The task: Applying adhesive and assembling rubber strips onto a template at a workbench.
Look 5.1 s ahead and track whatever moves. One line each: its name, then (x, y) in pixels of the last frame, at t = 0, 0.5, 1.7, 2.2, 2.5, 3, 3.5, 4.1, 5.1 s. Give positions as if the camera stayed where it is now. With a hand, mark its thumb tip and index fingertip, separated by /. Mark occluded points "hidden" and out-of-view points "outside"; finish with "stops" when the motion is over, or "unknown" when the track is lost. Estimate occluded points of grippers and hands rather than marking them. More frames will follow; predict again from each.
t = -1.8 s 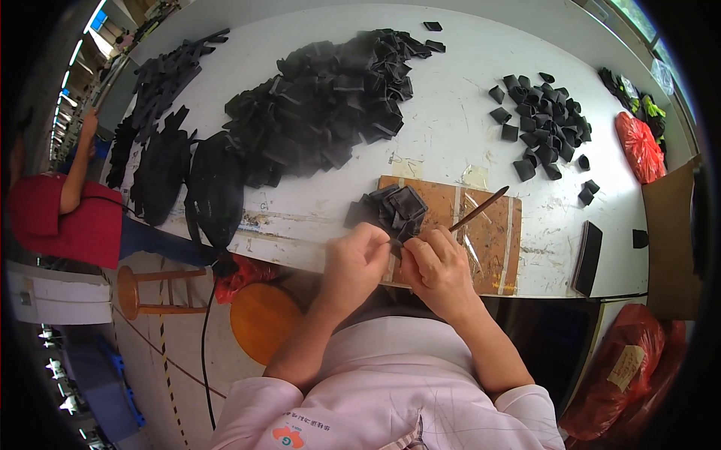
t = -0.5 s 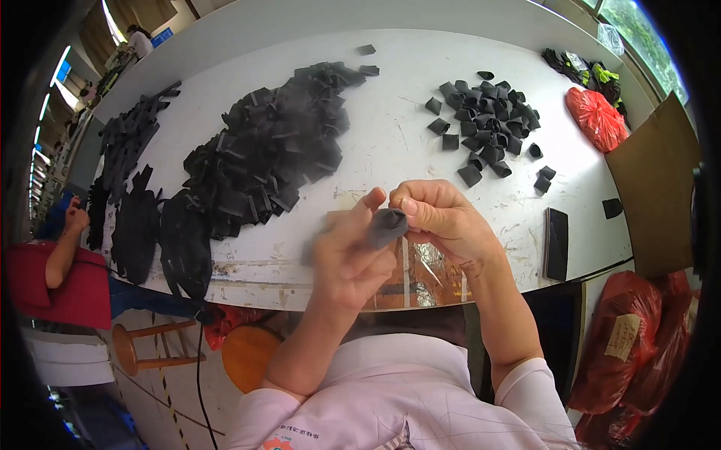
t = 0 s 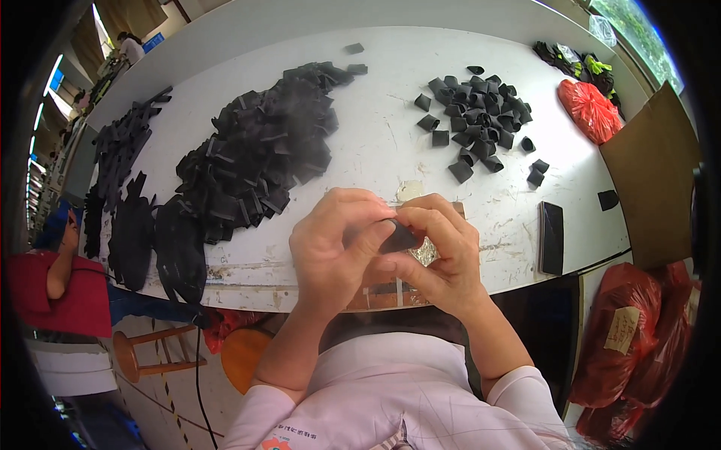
black fabric loop piece: (393, 236) (375, 226) (380, 222) (394, 209) hidden hidden hidden hidden hidden
black fabric loop piece: hidden hidden hidden hidden hidden (352, 260) (362, 272) (378, 276) (387, 234)
left hand: (393, 233)/(392, 214) (347, 225)/(355, 215) (377, 223)/(372, 197) (363, 222)/(360, 217) (337, 226)/(336, 221) (330, 257)/(328, 257) (358, 273)/(357, 273) (371, 276)/(369, 266) (363, 217)/(373, 205)
right hand: (383, 257)/(398, 217) (388, 232)/(402, 229) (396, 232)/(405, 225) (420, 201)/(427, 198) (394, 266)/(399, 253) (357, 271)/(370, 276) (363, 288)/(371, 269) (390, 277)/(388, 273) (396, 203)/(398, 233)

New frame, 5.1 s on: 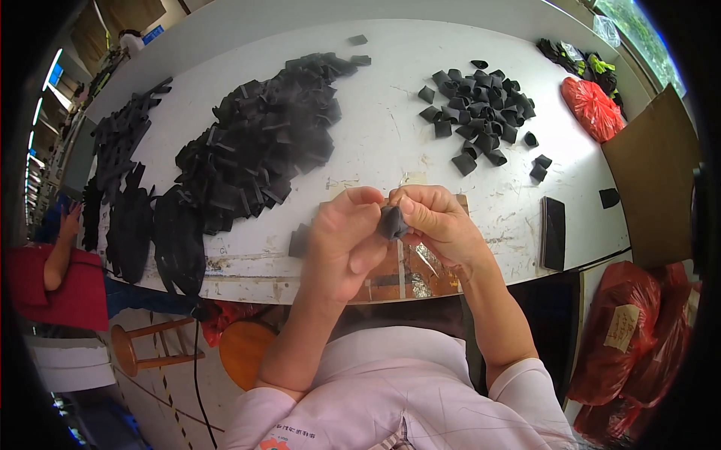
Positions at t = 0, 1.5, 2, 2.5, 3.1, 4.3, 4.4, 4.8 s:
black fabric loop piece: hidden hidden (368, 255) (369, 270) (368, 264) (389, 216) (396, 225) (386, 214)
left hand: (368, 205)/(378, 193) (348, 240)/(335, 230) (341, 269)/(335, 246) (349, 265)/(353, 264) (353, 268)/(355, 267) (364, 211)/(372, 204) (371, 213)/(380, 202) (365, 204)/(370, 200)
right hand: (402, 191)/(402, 222) (397, 257)/(398, 262) (366, 247)/(357, 249) (364, 264)/(358, 266) (372, 270)/(380, 250) (405, 187)/(406, 219) (405, 195)/(402, 222) (384, 237)/(400, 205)

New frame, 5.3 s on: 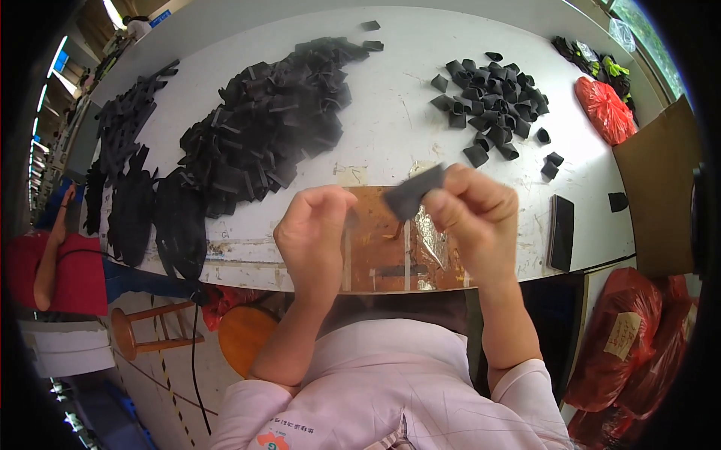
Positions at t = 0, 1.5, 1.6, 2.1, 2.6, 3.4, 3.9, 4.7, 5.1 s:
black fabric loop piece: hidden (351, 234) (353, 237) (361, 231) (392, 238) (400, 203) (387, 208) (394, 211) (385, 203)
left hand: (342, 201)/(347, 197) (334, 242)/(338, 233) (337, 242)/(340, 236) (353, 247)/(350, 242) (367, 226)/(372, 212) (380, 196)/(384, 184) (355, 202)/(361, 196) (394, 211)/(391, 187) (388, 204)/(388, 197)
right hand: (444, 186)/(439, 189) (358, 228)/(346, 236) (356, 234)/(349, 242) (374, 248)/(374, 242) (406, 220)/(402, 246) (388, 229)/(408, 190) (403, 221)/(412, 205) (426, 229)/(435, 206) (409, 212)/(412, 203)

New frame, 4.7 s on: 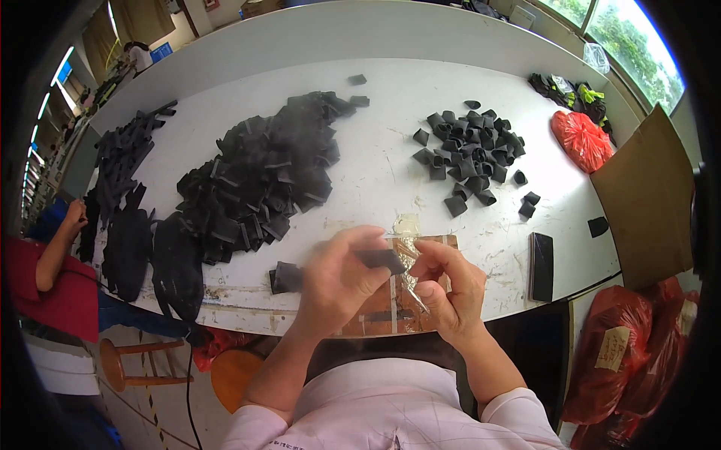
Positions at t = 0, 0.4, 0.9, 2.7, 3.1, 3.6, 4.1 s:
black fabric loop piece: (381, 261) (374, 255) (377, 256) (424, 179) stops
black fabric loop piece: hidden hidden hidden (363, 272) (363, 268) (378, 330) (378, 314)
left hand: (381, 262)/(378, 241) (375, 256)/(375, 249) (372, 255)/(369, 255) (338, 294)/(336, 294) (361, 284)/(357, 277) (365, 332)/(360, 332) (361, 309)/(366, 314)
right hand: (410, 276)/(417, 256) (395, 262)/(397, 254) (398, 268)/(401, 251) (366, 312)/(381, 297) (386, 312)/(391, 309) (371, 337)/(378, 304) (393, 323)/(391, 313)

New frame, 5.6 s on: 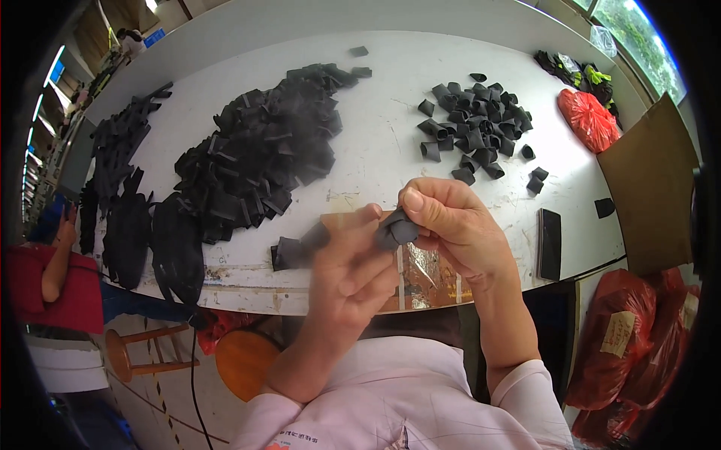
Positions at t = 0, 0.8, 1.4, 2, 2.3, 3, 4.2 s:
black fabric loop piece: hidden hidden hidden hidden hidden (346, 254) (372, 287)
left hand: (361, 228)/(370, 209) (390, 227)/(382, 197) (358, 236)/(364, 234) (316, 246)/(301, 233) (309, 242)/(304, 241) (315, 253)/(322, 248) (363, 286)/(364, 277)
right hand: (410, 199)/(413, 231) (411, 214)/(408, 225) (398, 246)/(405, 232) (401, 266)/(397, 276) (358, 277)/(366, 272) (350, 245)/(346, 252) (388, 278)/(387, 286)

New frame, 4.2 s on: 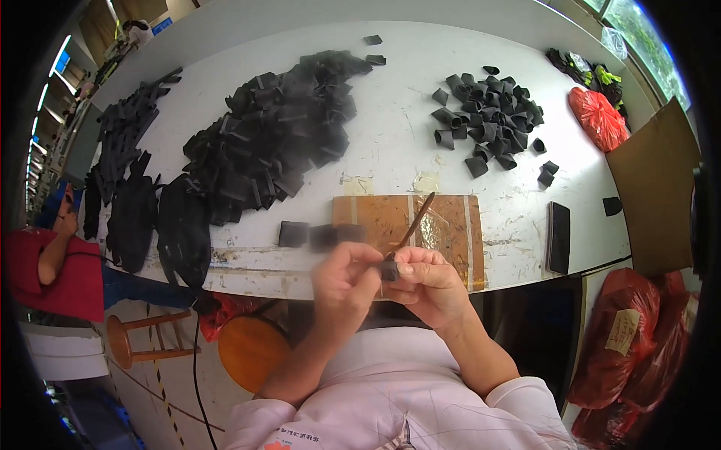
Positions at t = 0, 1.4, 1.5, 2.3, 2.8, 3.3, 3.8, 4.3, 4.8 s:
black fabric loop piece: (388, 269) (404, 214) (405, 213) hidden hidden hidden hidden hidden hidden
black fabric loop piece: (293, 234) (293, 234) (293, 234) (337, 249) (352, 247) (364, 260) (379, 256) (426, 218) (414, 215)
left hand: (378, 269)/(381, 259) (379, 202)/(387, 201) (377, 201)/(385, 201) (322, 254)/(326, 245) (334, 249)/(339, 249) (357, 264)/(357, 265) (369, 269)/(367, 248) (393, 225)/(407, 189) (394, 222)/(398, 190)
right hand: (405, 260)/(403, 268) (413, 223)/(430, 217) (413, 222)/(428, 217) (339, 269)/(349, 259) (380, 272)/(375, 256) (367, 275)/(370, 259) (391, 263)/(393, 263) (442, 188)/(432, 214) (423, 183)/(419, 212)

